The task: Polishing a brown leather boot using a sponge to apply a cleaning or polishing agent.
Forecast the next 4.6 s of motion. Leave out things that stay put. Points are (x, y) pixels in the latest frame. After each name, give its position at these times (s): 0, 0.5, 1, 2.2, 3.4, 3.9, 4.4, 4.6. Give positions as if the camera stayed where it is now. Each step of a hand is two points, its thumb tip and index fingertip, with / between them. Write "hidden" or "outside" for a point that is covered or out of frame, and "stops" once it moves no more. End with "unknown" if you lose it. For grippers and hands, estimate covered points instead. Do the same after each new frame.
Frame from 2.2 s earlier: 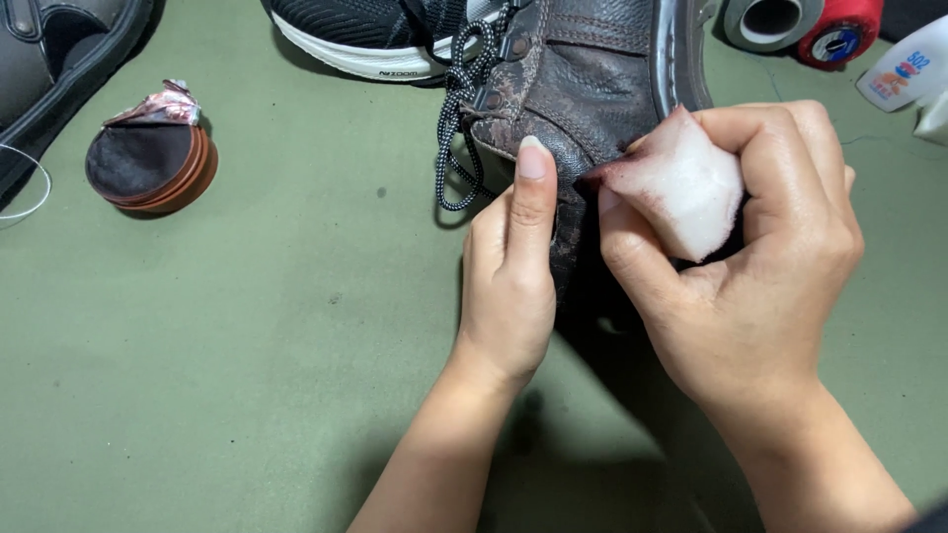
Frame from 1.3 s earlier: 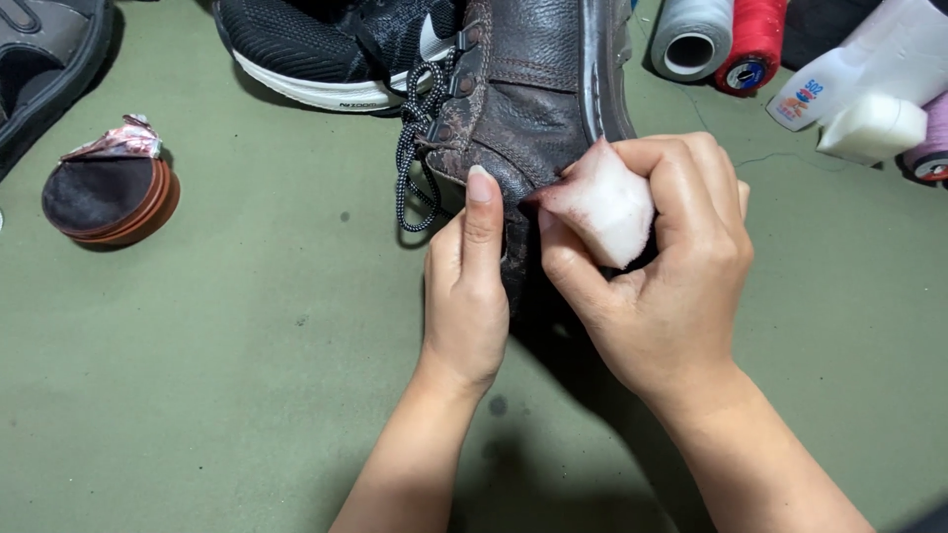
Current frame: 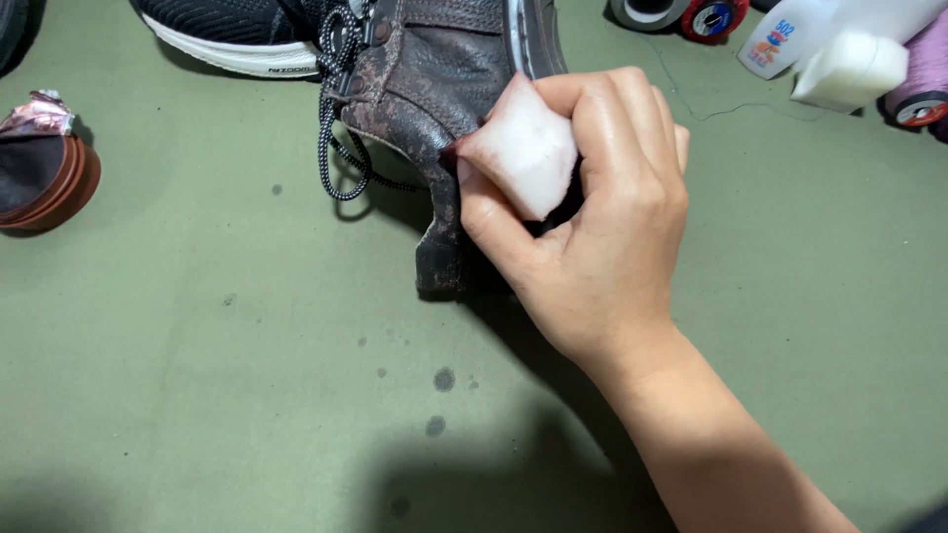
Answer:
brown leather boot: (452, 89) (452, 89) (452, 89) (463, 155) (474, 162) (468, 145) stops
polish-stained white sponge: (521, 148) (532, 149) (535, 148) hidden hidden hidden (515, 87) (513, 90)
right hand: (471, 164)/(520, 137) (479, 167)/(531, 138) (482, 168)/(539, 132) unknown

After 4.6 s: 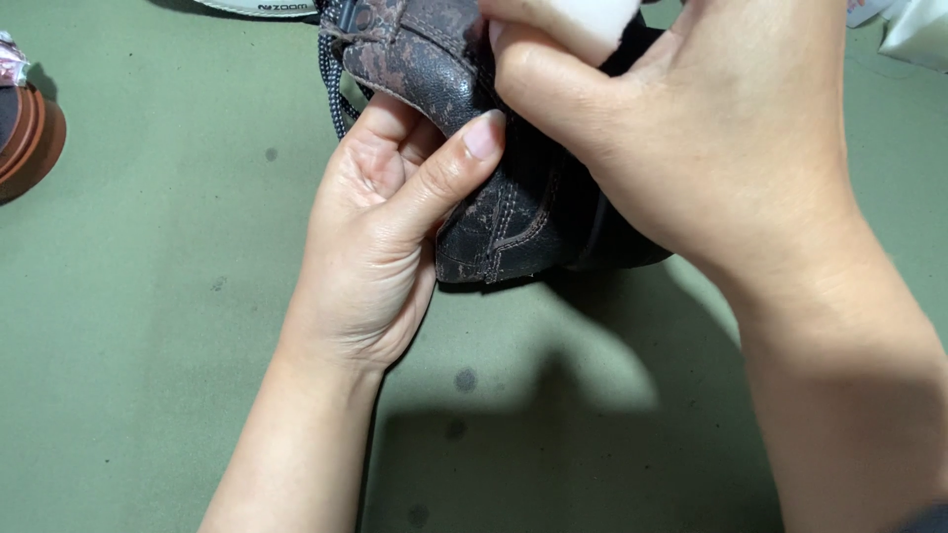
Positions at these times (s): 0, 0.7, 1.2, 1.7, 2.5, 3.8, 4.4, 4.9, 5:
brown leather boot: (511, 96) outside hidden (563, 354) outside outside outside outside outside
polish-stained white sponge: (575, 21) outside hidden outside (786, 500) (818, 516) outside (826, 523) (820, 480)
left hand: (486, 137)/(479, 50) (485, 143)/(477, 53) outside/(587, 308) outside/(559, 430) outside outside/(301, 502) outside/(311, 501) outside/(320, 507) outside/(323, 506)
right hand: (531, 46)/(562, 32) (516, 47)/outside unknown

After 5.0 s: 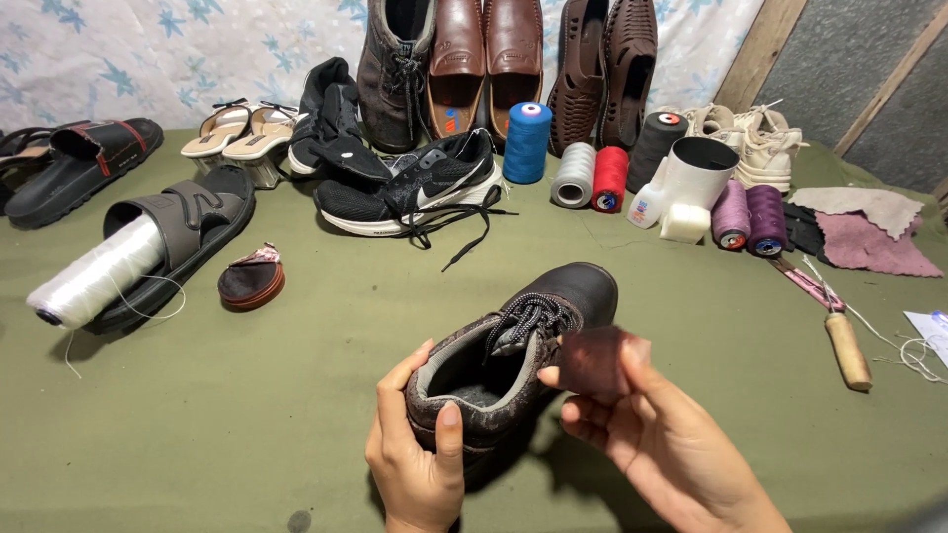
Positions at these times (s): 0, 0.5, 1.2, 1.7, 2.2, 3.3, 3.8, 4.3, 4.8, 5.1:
polish-stained white sponge: (592, 363) (596, 364) (569, 396) (569, 383) (568, 375) (567, 403) (544, 419) (520, 436) (538, 415) (531, 416)
left hand: (446, 404)/(423, 357) (449, 403)/(425, 356) (451, 402)/(428, 356) (450, 401)/(426, 355) (448, 401)/(425, 355) (449, 402)/(425, 355) (443, 402)/(424, 354) (432, 400)/(423, 356) (422, 397)/(421, 360) (422, 399)/(418, 357)
right hand: (625, 349)/(565, 343) (590, 389)/(583, 341) (543, 408)/(552, 374) (544, 392)/(555, 365) (540, 384)/(557, 362) (541, 401)/(557, 397) (513, 421)/(533, 418) (497, 425)/(508, 422) (508, 405)/(516, 402) (505, 404)/(513, 401)

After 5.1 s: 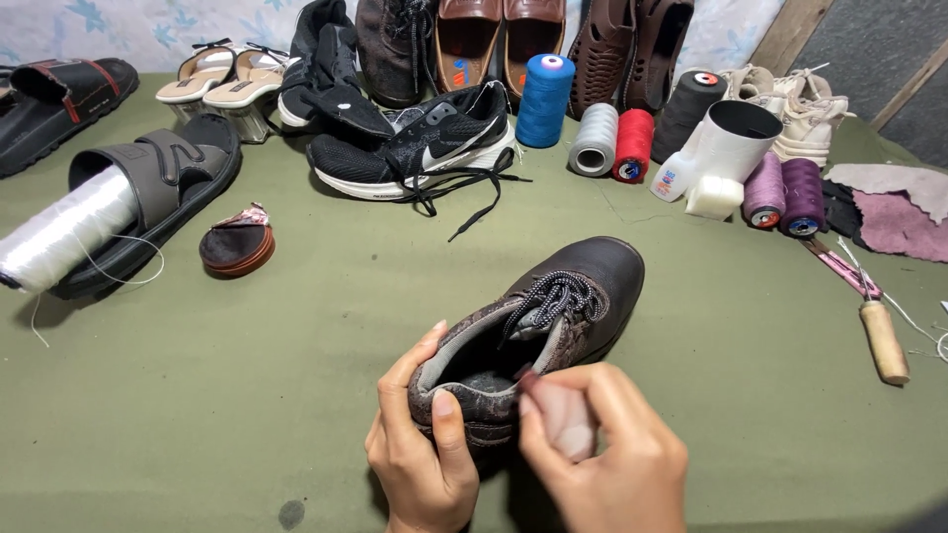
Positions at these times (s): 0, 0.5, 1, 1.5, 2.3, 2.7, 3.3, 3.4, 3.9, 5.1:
brown leather boot: (530, 335) (528, 336) (535, 336) (557, 317) (530, 310) (541, 319) (551, 319) (543, 317) (525, 300) (524, 283)
polish-stained white sponge: (558, 415) (522, 443) (710, 356) (666, 352) (701, 369) (702, 381) (692, 375) (683, 377) (645, 362) (628, 356)
left hand: (436, 394)/(430, 344) (435, 397)/(430, 349) (449, 395)/(430, 339) (601, 367)/(559, 341) (572, 306)/(522, 323) (531, 309)/(483, 339) (529, 245)/(464, 274) (537, 244)/(464, 288) (538, 207)/(480, 262) (543, 182)/(472, 217)
right hand: (527, 400)/(538, 397) (502, 416)/(511, 409) (680, 343)/(701, 337) (641, 358)/(675, 325) (674, 373)/(719, 344) (674, 391)/(724, 359) (650, 381)/(709, 344) (646, 380)/(695, 348) (612, 369)/(665, 337) (609, 345)/(616, 329)

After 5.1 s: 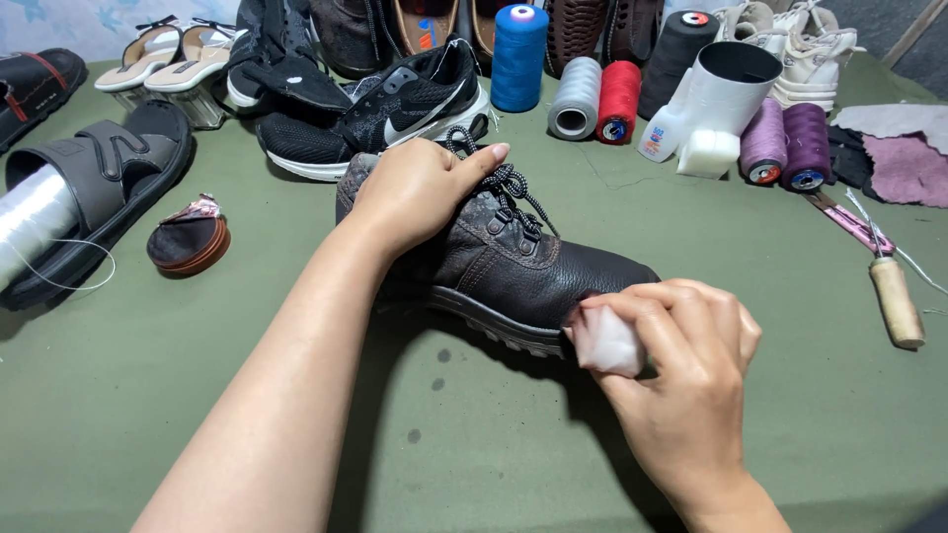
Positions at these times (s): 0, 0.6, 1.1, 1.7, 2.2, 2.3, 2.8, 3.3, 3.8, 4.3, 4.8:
brown leather boot: (492, 264) (487, 251) (496, 255) (496, 252) (494, 247) (494, 247) (490, 254) (491, 260) (489, 259) (489, 258) (489, 293)
polish-stained white sponge: (604, 339) (492, 302) (525, 321) (517, 325) (455, 309) (460, 312) (549, 322) (641, 294) (658, 287) (660, 288) (642, 337)
left hand: (505, 149)/(428, 194) (505, 148)/(428, 196) (508, 145)/(430, 179) (506, 145)/(431, 187) (505, 143)/(429, 188) (505, 144)/(428, 186) (505, 146)/(427, 186) (506, 147)/(425, 179) (504, 148)/(425, 183) (506, 151)/(427, 186) (490, 199)/(420, 253)
right hand: (583, 328)/(589, 310) (489, 296)/(481, 277) (518, 312)/(509, 289) (524, 312)/(504, 301) (471, 308)/(450, 284) (476, 312)/(455, 287) (533, 324)/(531, 300) (605, 297)/(623, 280) (621, 293)/(639, 272) (618, 292)/(636, 274) (605, 344)/(620, 324)

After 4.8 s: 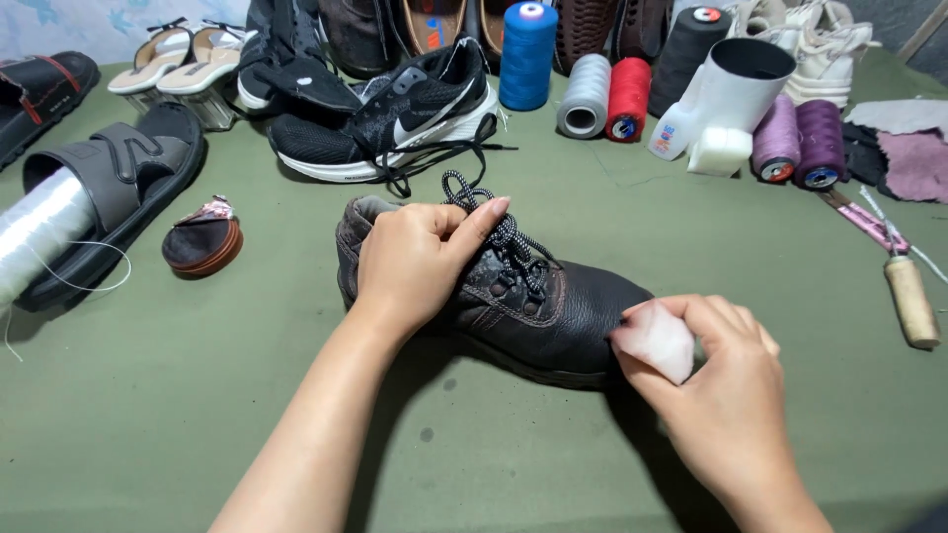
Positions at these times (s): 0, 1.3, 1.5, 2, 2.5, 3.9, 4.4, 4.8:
brown leather boot: (501, 296) (492, 308) (486, 291) (494, 312) (493, 325) (497, 338) (493, 334) (492, 332)
polish-stained white sponge: (655, 341) (641, 402) (656, 359) (660, 343) (660, 347) (676, 360) (524, 389) (509, 391)
left hand: (501, 202)/(432, 256) (463, 299)/(468, 307) (468, 327)/(459, 319) (510, 384)/(494, 371) (502, 386)/(472, 378) (471, 385)/(457, 343) (474, 383)/(468, 352) (475, 384)/(469, 353)
right hand: (617, 348)/(632, 327) (622, 380)/(628, 362) (632, 342)/(644, 316) (620, 337)/(672, 305) (619, 336)/(672, 308) (634, 351)/(683, 326) (509, 371)/(499, 352) (497, 371)/(486, 359)

